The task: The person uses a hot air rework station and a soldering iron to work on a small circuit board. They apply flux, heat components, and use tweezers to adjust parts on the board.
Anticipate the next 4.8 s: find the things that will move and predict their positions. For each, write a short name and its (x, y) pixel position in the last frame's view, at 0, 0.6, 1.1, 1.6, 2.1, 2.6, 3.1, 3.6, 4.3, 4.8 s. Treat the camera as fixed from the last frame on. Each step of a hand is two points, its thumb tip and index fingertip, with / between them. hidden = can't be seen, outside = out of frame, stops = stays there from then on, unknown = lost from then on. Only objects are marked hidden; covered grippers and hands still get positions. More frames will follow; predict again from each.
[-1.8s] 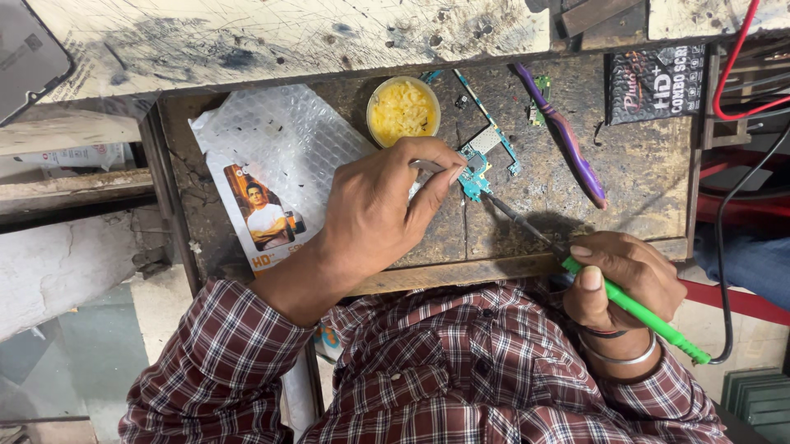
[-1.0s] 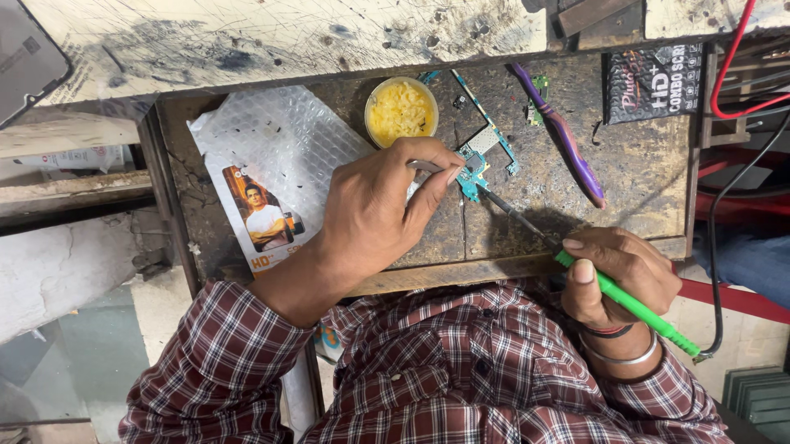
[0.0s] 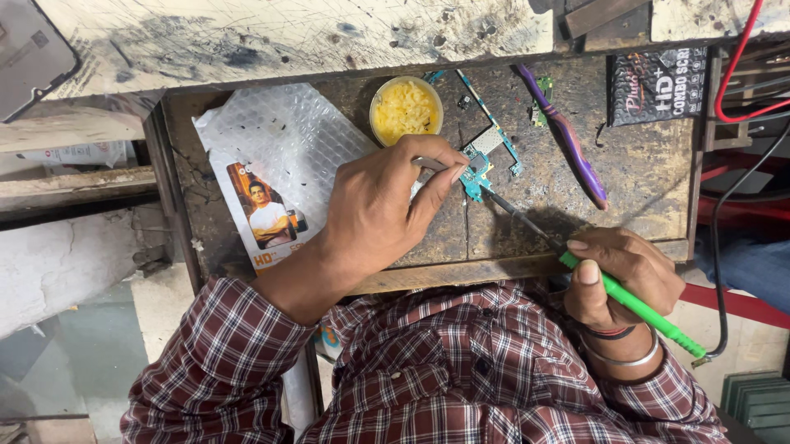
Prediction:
green-handled soldering iron: (592, 274) (589, 272) (594, 274) (592, 272) (594, 274) (597, 274) (614, 263) (600, 259) (614, 252) (679, 204)
metal tweezers: (427, 163) (426, 163) (429, 162) (428, 162) (429, 162) (428, 163) (400, 142) (384, 161) hidden hidden
flat metal file: (602, 12) (602, 12) (602, 12) (602, 12) (602, 12) (602, 12) (602, 12) (602, 12) outside (622, 5)
bubble-lined packet with portrait: (286, 170) (286, 170) (286, 170) (286, 170) (286, 170) (286, 170) (286, 170) (284, 125) (284, 150) (284, 150)
left hand: (457, 175)/(442, 157) (457, 175)/(442, 157) (458, 175)/(443, 157) (458, 173)/(445, 154) (459, 174)/(445, 157) (453, 174)/(441, 157) (401, 157)/(394, 141) (376, 172)/(378, 144) (538, 65)/(576, 15) (485, 90)/(499, 60)
right hand: (586, 258)/(588, 247) (582, 258)/(587, 246) (585, 257)/(589, 246) (586, 258)/(588, 246) (586, 257)/(589, 245) (589, 260)/(592, 250) (619, 251)/(613, 237) (603, 245)/(595, 234) (627, 249)/(620, 232) (681, 193)/(675, 169)

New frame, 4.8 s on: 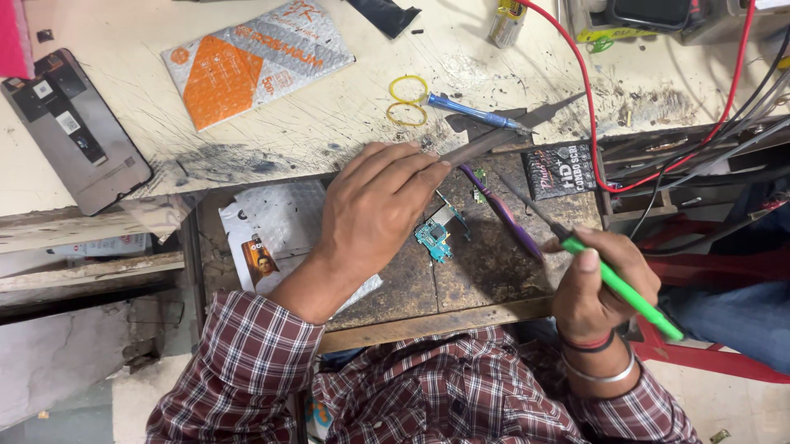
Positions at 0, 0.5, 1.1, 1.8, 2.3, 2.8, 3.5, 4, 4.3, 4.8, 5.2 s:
green-handled soldering iron: (590, 258) (576, 243) (579, 244) (573, 246) (587, 228) (596, 220) (597, 221) (594, 224) (566, 245) (561, 250) (583, 226)
left hand: (434, 185)/(440, 166) (451, 191)/(445, 174) stops
right hand: (587, 249)/(583, 233) (580, 228)/(575, 212) (587, 229)/(579, 216) (584, 231)/(579, 222) (600, 225)/(590, 209) (596, 225)/(583, 211) (597, 227)/(587, 212) (590, 227)/(582, 212) (581, 232)/(576, 216) (581, 235)/(574, 221) (586, 228)/(579, 216)

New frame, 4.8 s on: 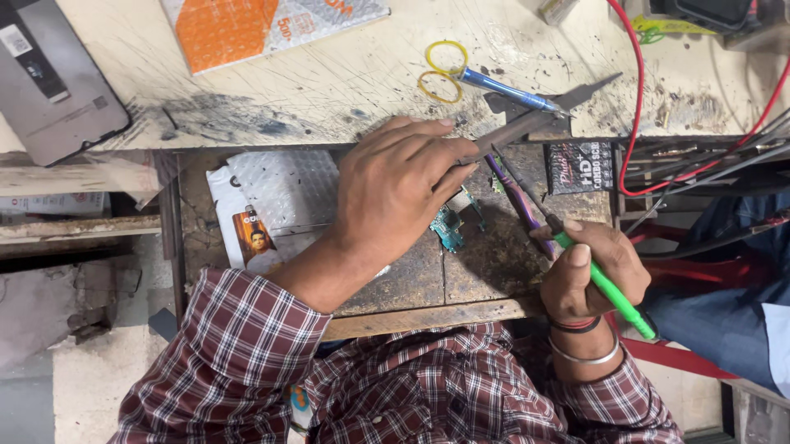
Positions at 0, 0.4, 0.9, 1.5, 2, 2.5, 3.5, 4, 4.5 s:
green-handled soldering iron: (574, 249) (602, 226) (595, 231) (612, 250) (621, 272) (596, 294) (585, 303) (567, 316) (555, 325)
metal tweezers: hidden hidden hidden hidden (368, 242) (364, 223) (418, 217) (429, 227) (433, 228)
flat metal file: (537, 118) (536, 119) (536, 118) (537, 101) (507, 112) stops
left hand: (473, 172)/(464, 153) (474, 171)/(467, 153) (473, 171)/(465, 153) (470, 154)/(462, 133) (404, 234)/(392, 217) (341, 230)/(352, 213) (436, 225)/(428, 214) (444, 234)/(437, 218) (448, 235)/(439, 220)
right hand: (599, 236)/(590, 220) (606, 229)/(597, 216) (598, 234)/(588, 215) (641, 256)/(634, 231) (645, 279)/(637, 258) (607, 294)/(594, 270) (594, 301)/(581, 280) (561, 300)/(557, 288) (550, 309)/(543, 298)

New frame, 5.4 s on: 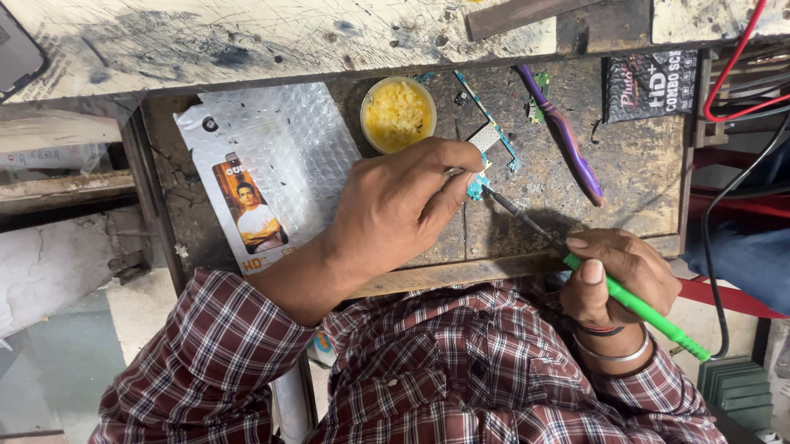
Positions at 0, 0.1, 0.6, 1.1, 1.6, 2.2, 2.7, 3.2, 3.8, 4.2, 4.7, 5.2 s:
metal tweezers: (454, 171) (454, 171) (453, 173) (451, 172) (451, 172) (450, 171) (446, 173) (428, 197) (422, 188) (426, 185) (417, 184) (415, 183)
left hand: (475, 176)/(466, 163) (475, 176)/(466, 163) (475, 176)/(467, 163) (473, 176)/(464, 163) (473, 177)/(466, 161) (472, 177)/(461, 164) (468, 179)/(459, 164) (463, 184)/(457, 171) (459, 183)/(455, 168) (464, 181)/(458, 165) (456, 180)/(452, 170) (453, 180)/(450, 170)
right hand: (591, 259)/(584, 245) (590, 261)/(584, 246) (588, 261)/(582, 246) (587, 259)/(583, 246) (589, 257)/(584, 245) (585, 256)/(582, 247) (587, 256)/(583, 245) (583, 260)/(578, 248) (587, 263)/(580, 252) (583, 260)/(578, 248) (575, 256)/(572, 249) (572, 255)/(569, 249)

